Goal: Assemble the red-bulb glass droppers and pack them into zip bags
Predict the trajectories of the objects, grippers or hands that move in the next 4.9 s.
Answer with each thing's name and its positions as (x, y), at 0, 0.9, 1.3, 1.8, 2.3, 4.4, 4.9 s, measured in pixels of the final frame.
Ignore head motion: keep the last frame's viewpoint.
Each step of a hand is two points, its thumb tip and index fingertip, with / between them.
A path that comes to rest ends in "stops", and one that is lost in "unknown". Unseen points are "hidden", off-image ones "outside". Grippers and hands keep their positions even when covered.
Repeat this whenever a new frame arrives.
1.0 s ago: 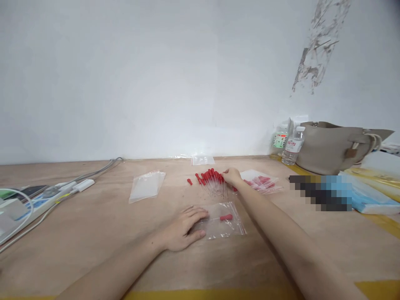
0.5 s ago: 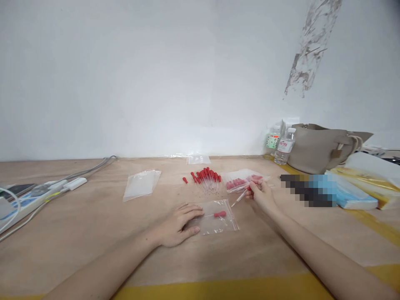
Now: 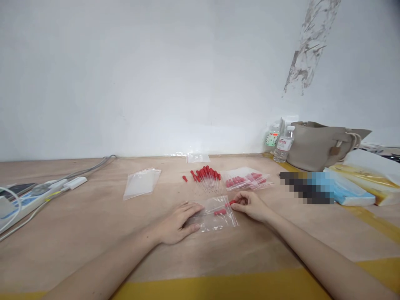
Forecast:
red-bulb glass dropper: (227, 206) (213, 211) stops
red-bulb glass dropper: hidden hidden (217, 180) (244, 192) (236, 199) (210, 205) (210, 205)
right hand: (231, 206)/(234, 203) (228, 185)/(226, 183) (214, 177)/(213, 172) (245, 188)/(250, 180) (237, 194)/(242, 190) unknown

